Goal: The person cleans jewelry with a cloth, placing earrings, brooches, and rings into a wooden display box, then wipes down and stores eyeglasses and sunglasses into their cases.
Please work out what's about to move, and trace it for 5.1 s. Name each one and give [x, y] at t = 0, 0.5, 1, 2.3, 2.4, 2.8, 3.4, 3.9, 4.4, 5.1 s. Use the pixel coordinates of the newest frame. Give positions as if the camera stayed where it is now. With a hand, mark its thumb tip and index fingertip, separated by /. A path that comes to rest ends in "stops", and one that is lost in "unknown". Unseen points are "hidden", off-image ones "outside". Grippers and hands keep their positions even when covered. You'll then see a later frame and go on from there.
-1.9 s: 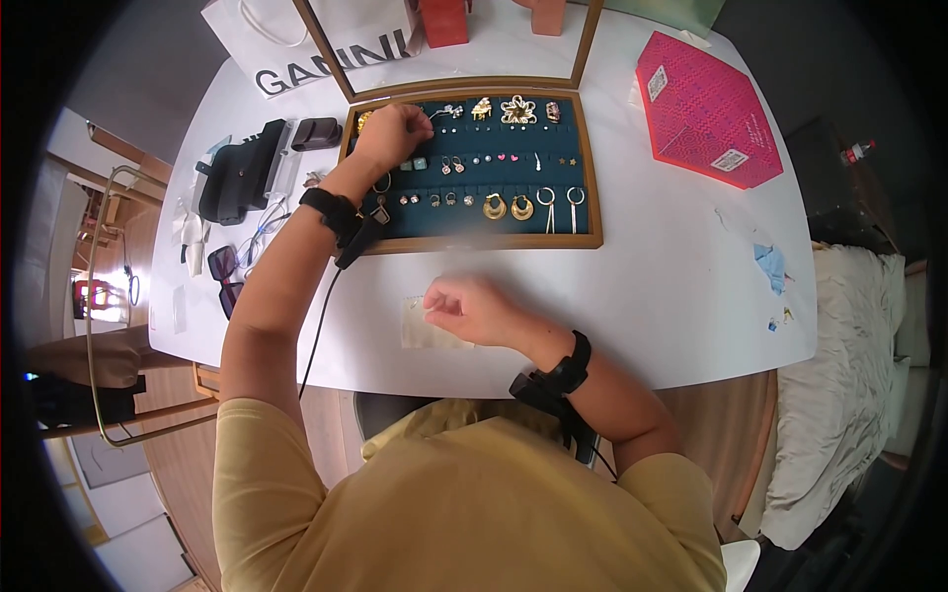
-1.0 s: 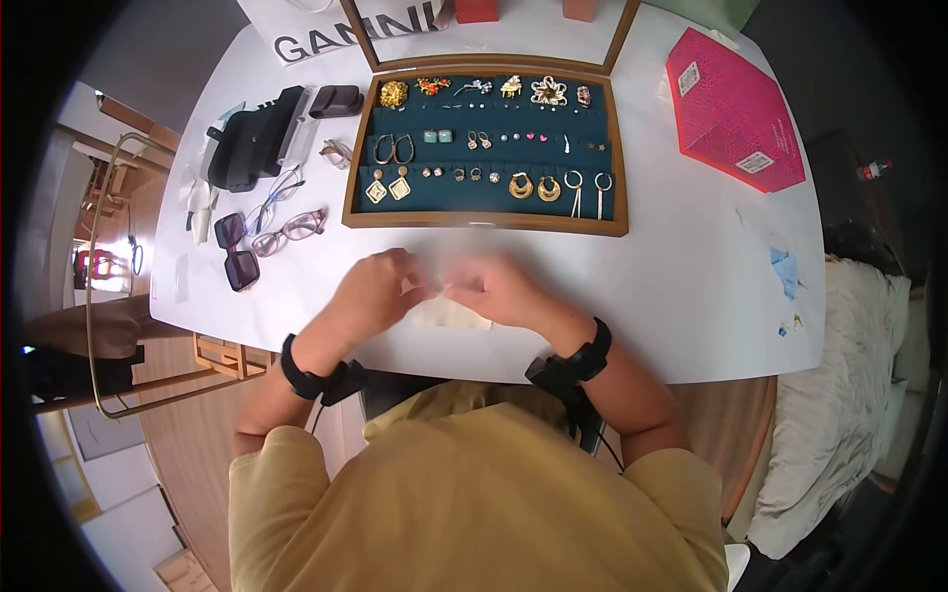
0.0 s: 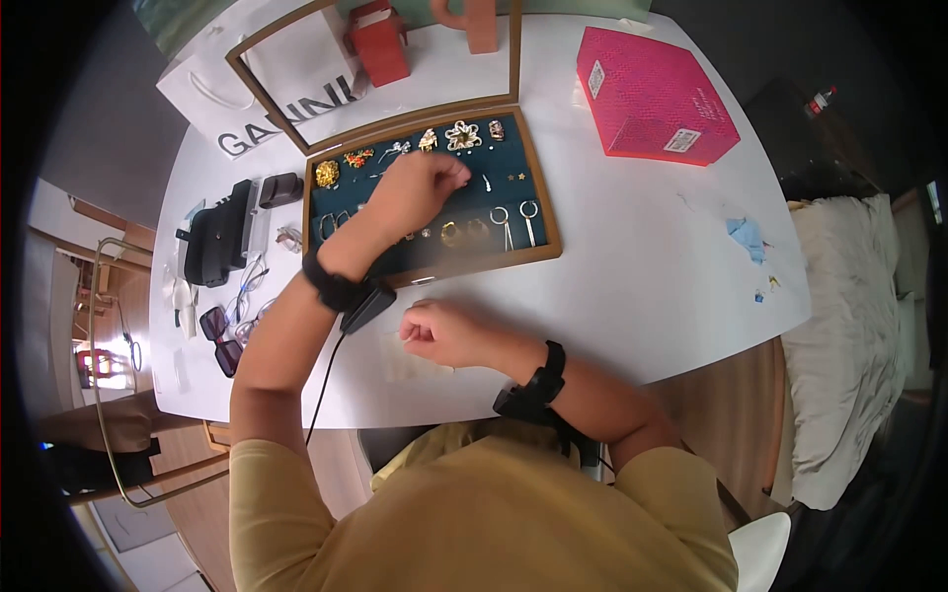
left hand: [458, 182]/[459, 180] [510, 141]/[510, 138] [512, 148]/[510, 144] [397, 362]/[380, 353] [395, 360]/[379, 356] [378, 352]/[368, 335] [376, 352]/[362, 334] [401, 364]/[391, 342] [417, 369]/[402, 355] [390, 369]/[398, 364]
right hand: [408, 348]/[409, 338] [409, 350]/[412, 341] [408, 349]/[411, 339] [428, 345]/[433, 330] [427, 350]/[433, 338] [428, 352]/[428, 333] [426, 357]/[426, 341] [422, 359]/[425, 341] [421, 366]/[414, 344] [424, 365]/[413, 354]

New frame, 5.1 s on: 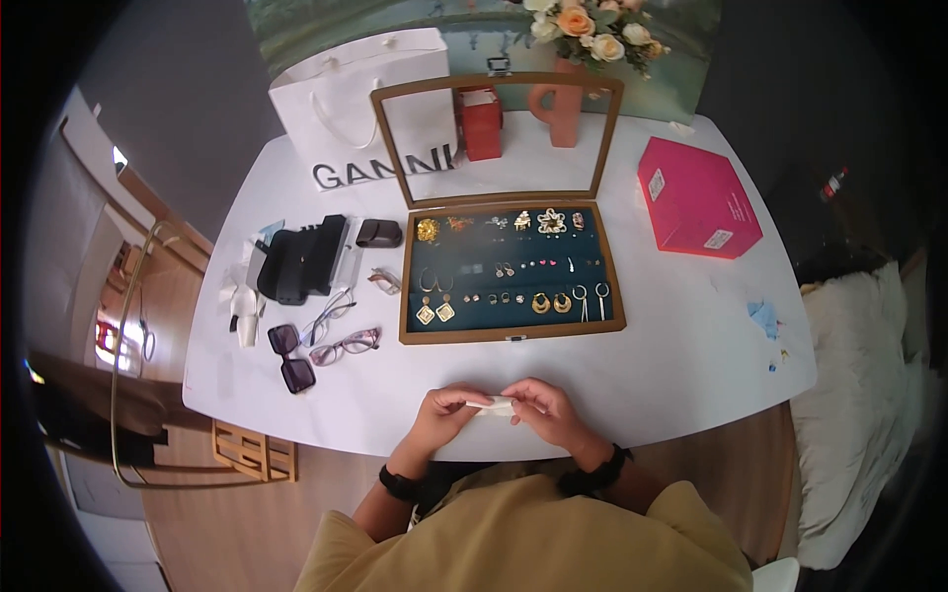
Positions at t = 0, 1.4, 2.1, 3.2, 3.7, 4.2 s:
cream cleaning cloth: [495, 406] [511, 430] [503, 429] [494, 421] [491, 423] [486, 415]
purple patterned eyeglasses: [344, 346] [344, 346] [344, 346] [351, 371] [376, 379] [481, 411]
left hand: [479, 407]/[490, 403] [491, 430]/[495, 436] [473, 422]/[475, 425] [349, 373]/[342, 381] [364, 383]/[378, 383] [474, 422]/[481, 423]
right hand: [514, 405]/[505, 396] [508, 414]/[501, 420] [502, 425]/[501, 431] [499, 423]/[497, 427] [498, 424]/[498, 426] [505, 416]/[509, 408]

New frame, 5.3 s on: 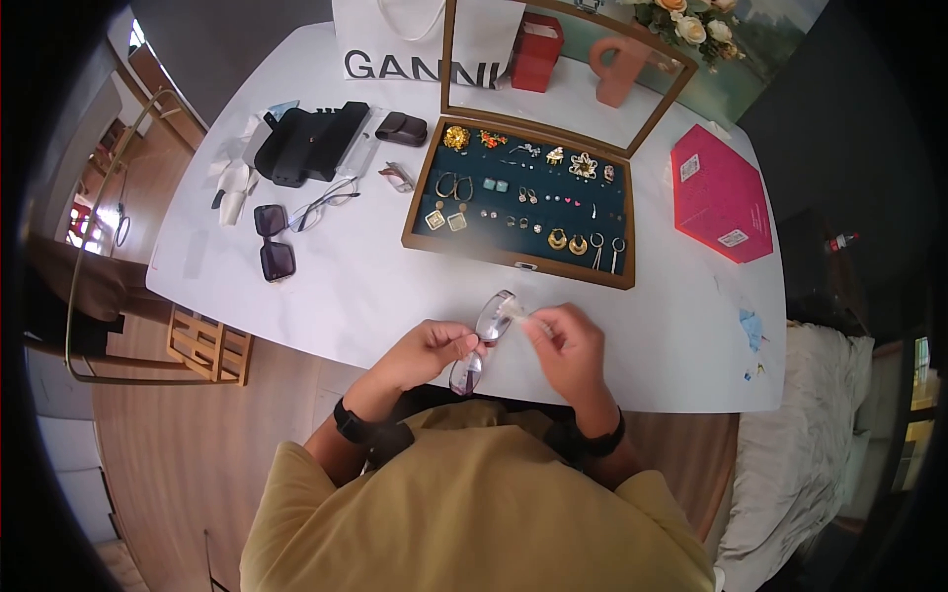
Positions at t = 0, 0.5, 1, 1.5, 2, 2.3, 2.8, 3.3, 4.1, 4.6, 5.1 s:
cream cleaning cloth: [515, 312] [532, 317] [546, 313] [619, 334] [614, 337] [605, 336] [595, 339] [500, 334] [467, 376] [490, 353] [556, 330]
purple patterned eyeglasses: [483, 340] [492, 348] [495, 346] [577, 315] stops
dark square sunglasses: [274, 241] [274, 241] [274, 241] [274, 241] [274, 241] [274, 239] [240, 249] [489, 347] [482, 331] [485, 339] [489, 332]
left hand: [474, 337]/[485, 350] [469, 333]/[482, 356] [476, 334]/[486, 356] [566, 321]/[563, 313] [424, 248]/[411, 231] [265, 237]/[253, 248] [232, 244]/[243, 243] [478, 359]/[476, 355] [471, 342]/[472, 343] [469, 338]/[471, 340] [475, 335]/[469, 336]
right hand: [526, 326]/[534, 323] [539, 324]/[545, 323] [550, 332]/[557, 330] [618, 341]/[620, 344] [616, 344]/[617, 346] [606, 344]/[608, 344] [592, 348]/[595, 350] [523, 343]/[533, 340] [486, 388]/[491, 385] [506, 367]/[514, 364] [557, 341]/[566, 341]

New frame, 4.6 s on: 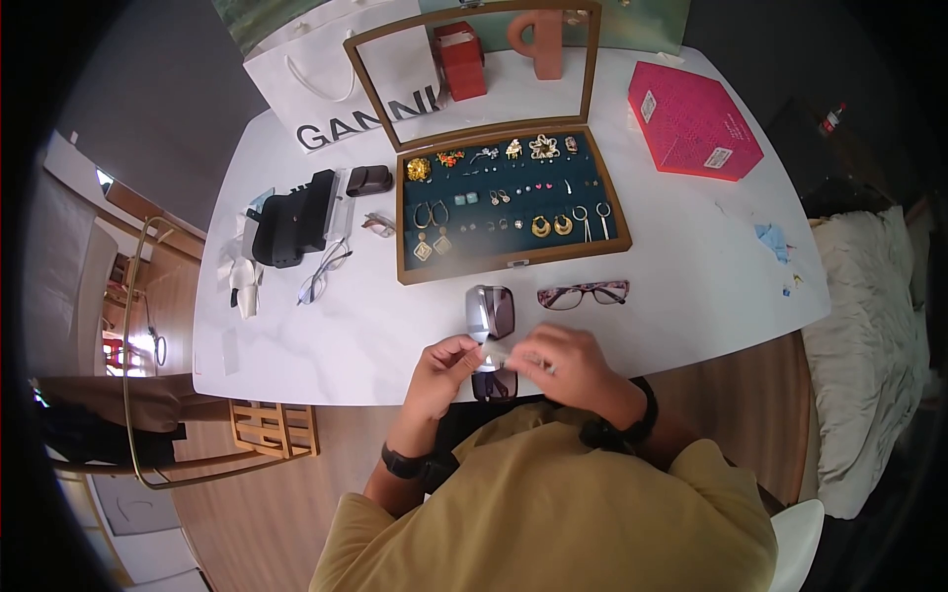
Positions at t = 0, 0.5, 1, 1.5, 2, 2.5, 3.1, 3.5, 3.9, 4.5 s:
cream cleaning cloth: [495, 357] [558, 314] [561, 329] [561, 331] [502, 339] [471, 356] [460, 367] [473, 337] [481, 385] [510, 358]
dark square sunglasses: [492, 345] [494, 337] [487, 305] stops
thin metal-frame eyeglasses: [324, 271] [324, 271] [324, 271] [326, 268] [412, 316] [463, 326] [461, 323] [458, 330] [416, 320] [438, 296]
left hand: [478, 348]/[481, 349] [484, 344]/[479, 346] [435, 285]/[433, 274] [327, 279]/[320, 278] [406, 330]/[413, 330] [460, 345]/[467, 340] [451, 335]/[462, 332] [444, 335]/[458, 337] [417, 325]/[424, 327] [420, 306]/[420, 300]
right hand: [514, 365]/[521, 360] [562, 325]/[571, 321] [567, 337]/[574, 335] [568, 337]/[575, 336] [511, 350]/[519, 343] [496, 357]/[500, 352] [481, 380]/[488, 376] [496, 346]/[503, 341] [496, 386]/[501, 380] [520, 367]/[527, 362]

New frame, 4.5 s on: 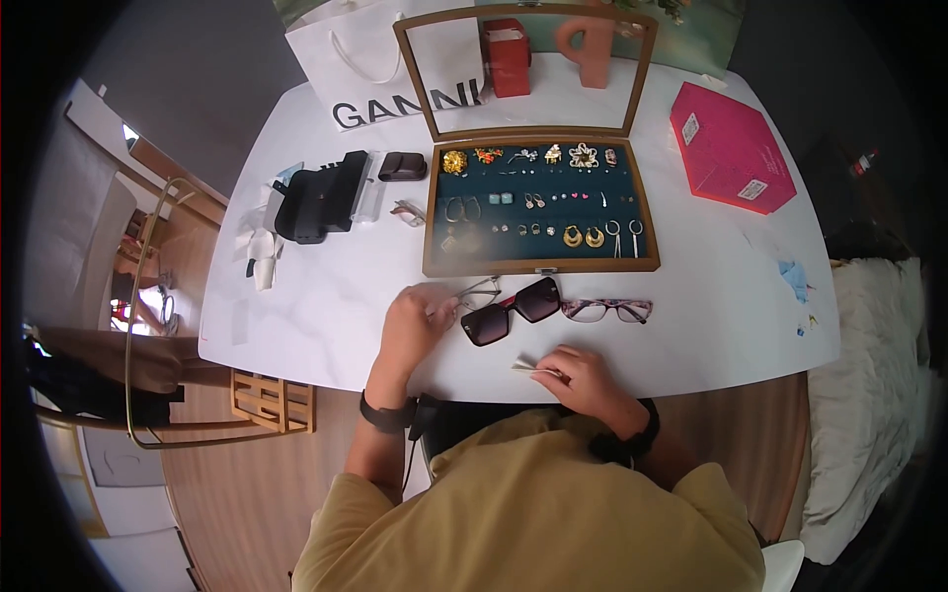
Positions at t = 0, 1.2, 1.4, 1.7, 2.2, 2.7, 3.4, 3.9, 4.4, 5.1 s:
cream cleaning cloth: [527, 366] [502, 346] [467, 338] [476, 339] [475, 361] [494, 383] [619, 291] [678, 257] stops
small folding glasses: [407, 212] [418, 300] [456, 342] [475, 327] [478, 324] [446, 320] [406, 299] [403, 302] [401, 310] [401, 310]
left hand: [443, 302]/[443, 295] [435, 312]/[418, 297] [478, 336]/[463, 309] [486, 343]/[470, 319] [453, 333]/[486, 326] [435, 327]/[451, 312] [409, 307]/[392, 297] [397, 307]/[381, 297] [378, 201]/[365, 183] [406, 205]/[385, 174]
right hand: [537, 375]/[544, 371] [515, 357]/[524, 353] [488, 345]/[496, 337] [500, 335]/[510, 329] [497, 367]/[504, 358] [508, 393]/[515, 385] [628, 299]/[632, 295] [684, 281]/[698, 273] [630, 340]/[642, 356] [634, 339]/[639, 353]

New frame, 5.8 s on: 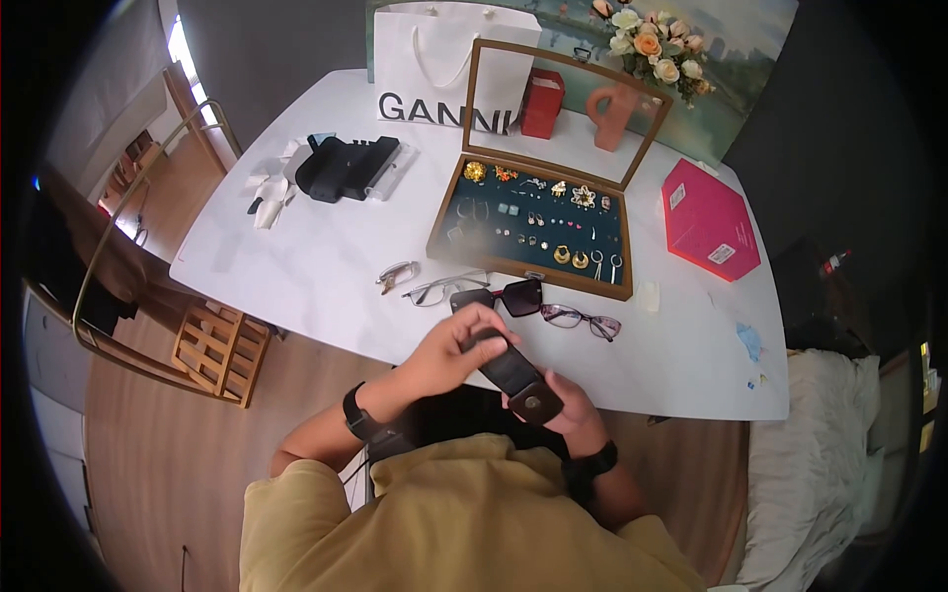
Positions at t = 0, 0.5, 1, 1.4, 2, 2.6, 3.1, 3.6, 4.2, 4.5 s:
small folding glasses: [397, 275] [397, 275] [397, 275] [397, 275] [403, 274] [393, 278] [422, 237] [528, 212] [533, 229] [523, 240]
small brown leather glasses case: [514, 374] [513, 346] [512, 341] [519, 337] [572, 206] [586, 196] [547, 205] [547, 201] [535, 212] [522, 241]
left hand: [504, 350]/[506, 333] [523, 321]/[522, 299] [522, 366]/[526, 313] [532, 366]/[541, 289] [407, 281]/[398, 265] [400, 290]/[387, 271] [433, 246]/[420, 225] [558, 228]/[523, 192] [553, 238]/[518, 166] [510, 215]/[514, 187]
right hand: [552, 375]/[507, 374] [511, 371]/[489, 367] [533, 326]/[498, 325] [535, 300]/[497, 314] [589, 162]/[548, 201] [602, 151]/[560, 189] [555, 166]/[520, 206] [573, 169]/[522, 185] [557, 166]/[507, 186] [548, 171]/[493, 207]

